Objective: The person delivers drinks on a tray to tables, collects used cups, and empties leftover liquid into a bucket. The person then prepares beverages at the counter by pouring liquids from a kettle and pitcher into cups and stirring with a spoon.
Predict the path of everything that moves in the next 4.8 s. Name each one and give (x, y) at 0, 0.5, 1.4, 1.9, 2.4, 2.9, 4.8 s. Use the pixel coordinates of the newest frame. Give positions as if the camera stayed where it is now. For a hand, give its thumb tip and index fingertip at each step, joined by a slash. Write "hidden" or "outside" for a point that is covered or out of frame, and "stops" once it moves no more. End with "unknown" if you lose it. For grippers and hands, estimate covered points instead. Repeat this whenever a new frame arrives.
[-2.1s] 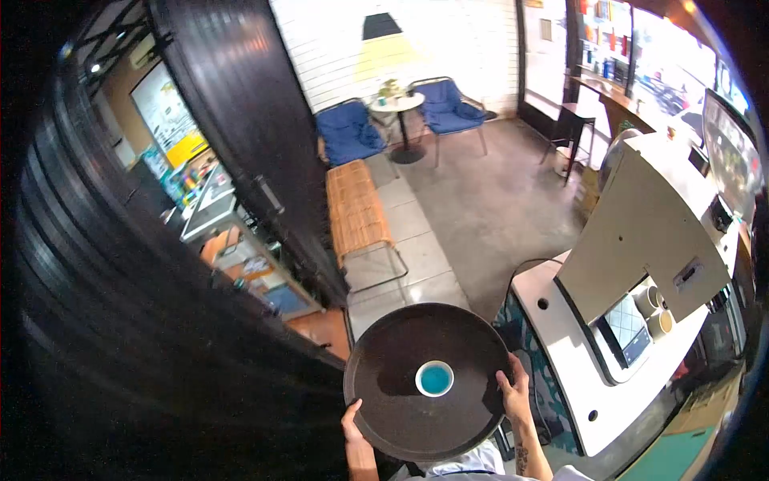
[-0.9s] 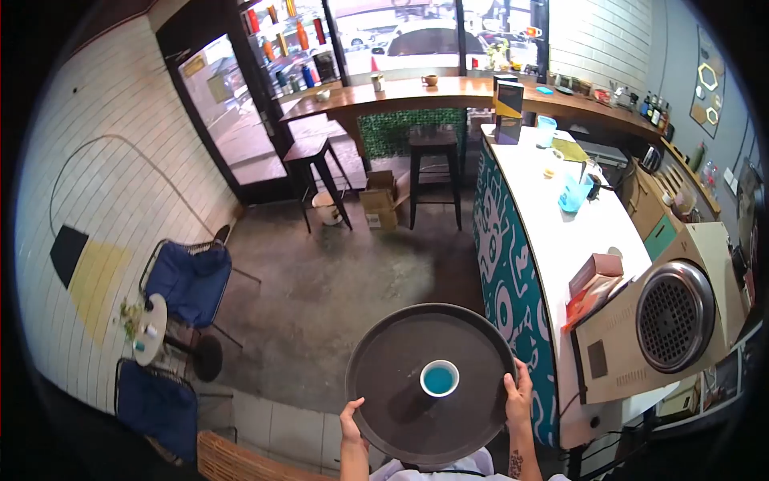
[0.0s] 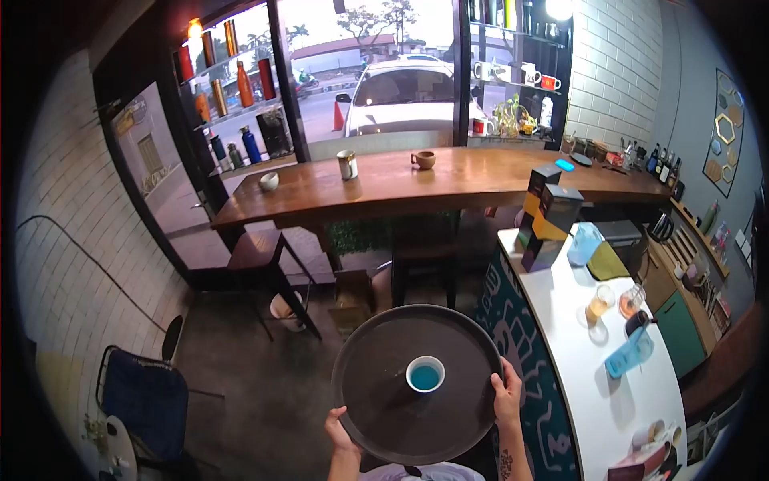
round dark serving tray: (418, 384) (415, 245) (406, 204) (407, 198) stops
teal cup with white interior: (424, 374) (419, 260) (406, 201) (409, 198) (410, 199) (410, 199) (428, 157)
brown mug: (424, 159) (424, 159) (424, 159) (426, 155) (460, 153) (454, 133) (466, 158)
left hand: (340, 407)/(352, 394) (359, 256)/(368, 258) (366, 211)/(371, 213) (369, 205)/(375, 206) stops
right hand: (492, 374)/(495, 356) (473, 241)/(473, 236) (437, 164)/(443, 154) (424, 166)/(431, 149) (456, 163)/(468, 151) (424, 173)/(417, 156) (459, 156)/(461, 159)

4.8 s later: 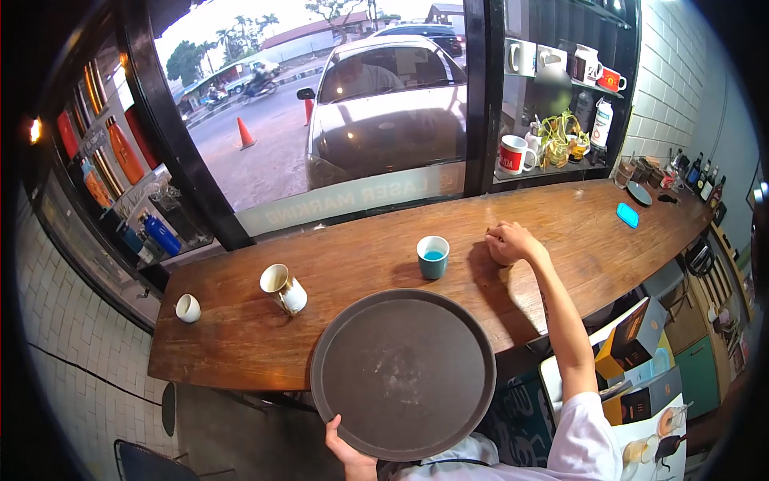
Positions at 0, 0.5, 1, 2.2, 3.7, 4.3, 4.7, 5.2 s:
round dark serving tray: (402, 374) (407, 373) (414, 372) (293, 477) (259, 461) (260, 451) (261, 456) (239, 473)
brown mug: (502, 247) (520, 254) (524, 259) outside (256, 396) (272, 383) (259, 386) (209, 457)
left hand: (334, 417)/(348, 398) (337, 418)/(351, 399) (340, 420)/(360, 396) outside outside (250, 478)/(254, 472) outside/(256, 475) outside
right hand: (488, 240)/(490, 240) (530, 236)/(533, 247) (543, 259)/(537, 275) (302, 480)/outside (262, 400)/(265, 403) (278, 388)/(281, 387) (264, 389)/(267, 391) (218, 457)/(224, 462)

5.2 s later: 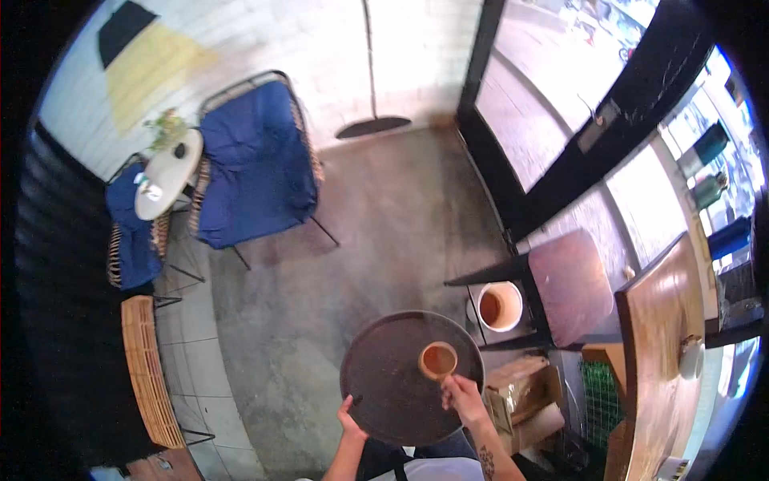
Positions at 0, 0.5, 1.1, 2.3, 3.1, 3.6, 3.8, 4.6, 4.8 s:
round dark serving tray: (411, 378) outside hidden hidden hidden hidden hidden hidden hidden
brown mug: (437, 361) (268, 466) outside hidden hidden hidden hidden hidden hidden
left hand: (348, 397)/(363, 387) outside/(261, 469) outside unknown
right hand: (449, 379)/(445, 389) outside outside unknown

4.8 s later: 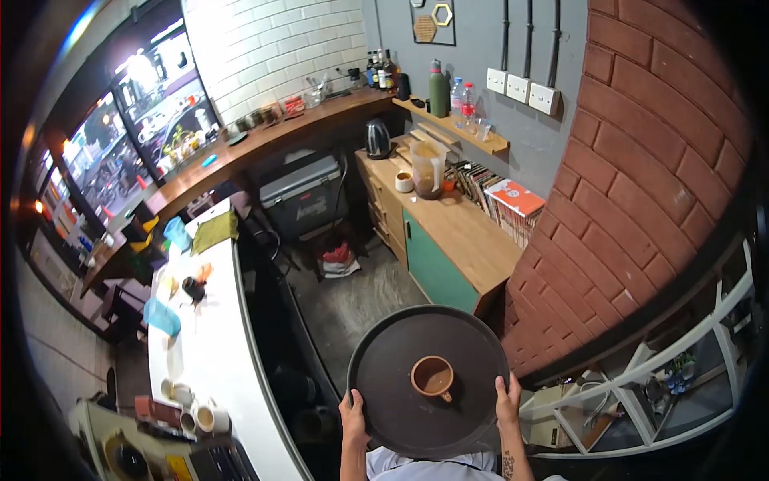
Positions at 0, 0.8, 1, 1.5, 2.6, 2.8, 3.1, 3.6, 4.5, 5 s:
round dark serving tray: (429, 381) (445, 222) (451, 211) (460, 204) (421, 207) (421, 207) hidden hidden hidden hidden
brown mug: (431, 376) (445, 248) (452, 239) (463, 226) (324, 219) (271, 247) (231, 285) (210, 316) (183, 362) (178, 372)
left hand: (354, 388)/(365, 384) (399, 246)/(405, 252) (408, 238)/(413, 245) (421, 230)/(423, 241) (309, 246)/(308, 247) (273, 262)/(259, 262) (244, 290)/(224, 297) (221, 308)/(203, 324) (199, 364)/(188, 378) (189, 378)/(181, 388)
right hand: (500, 376)/(501, 367) (486, 266)/(491, 265) (490, 254)/(495, 254) (474, 243)/(477, 234) (338, 228)/(339, 235) (286, 251)/(290, 258) (248, 283)/(253, 286) (224, 307)/(233, 309) (191, 355)/(198, 357) (186, 368)/(193, 368)

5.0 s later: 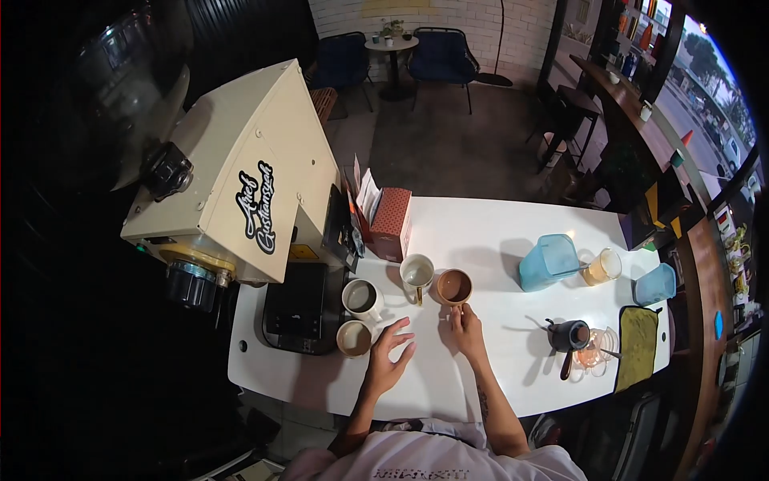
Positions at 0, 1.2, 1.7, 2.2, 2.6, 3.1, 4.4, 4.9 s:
white mug with gray interior: (362, 299) (365, 299) (389, 315) (416, 342) (485, 365) (549, 366) hidden (620, 358)
left hand: (415, 346)/(407, 321) (380, 306)/(355, 277) (403, 324)/(379, 292) (425, 352)/(407, 318) (479, 374)/(471, 336) (526, 377)/(528, 341) (569, 386)/(574, 356) (568, 377)/(580, 356)
right hand: (455, 307)/(456, 314) (453, 352)/(455, 353) (444, 351)/(444, 350) (459, 357)/(459, 356) (523, 376)/(518, 378) (579, 392)/(583, 388) (604, 360)/(601, 362) (607, 357)/(603, 363)

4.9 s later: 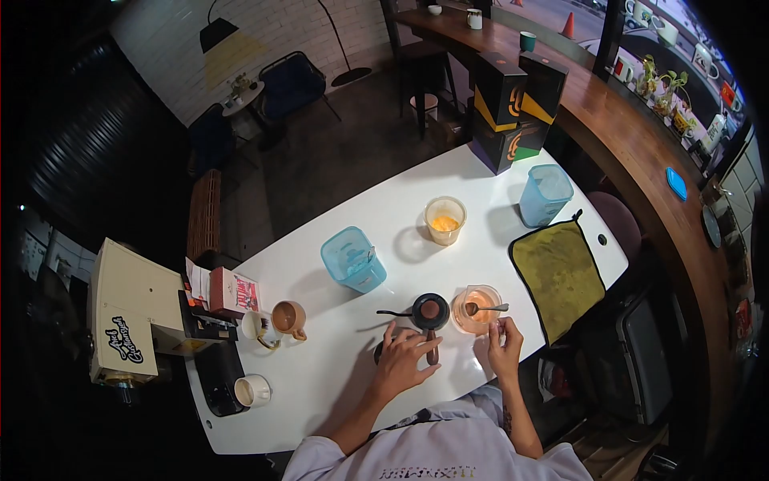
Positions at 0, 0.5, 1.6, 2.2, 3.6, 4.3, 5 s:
white mug with gray interior: (383, 354) (383, 354) (391, 372) (408, 372) (415, 360) (399, 365) (398, 367)
black gooseneck kettle: (429, 313) (436, 290) (440, 277) stops
clear glass pitcher: (477, 309) (480, 315) (484, 320) (484, 320) (472, 342) (450, 333) (448, 331)
metal spoon: (487, 308) (489, 313) (491, 319) (492, 322) (482, 343) (445, 350) (446, 354)
left hand: (437, 366)/(441, 339) (436, 346)/(443, 315) (420, 369)/(400, 333) (434, 366)/(429, 331) (448, 368)/(436, 328) stops
right hand: (492, 322)/(493, 329) (492, 325)/(497, 338) (500, 315)/(492, 340) (506, 317)/(505, 343) (485, 344)/(505, 346) (451, 353)/(459, 344) (450, 360)/(458, 351)

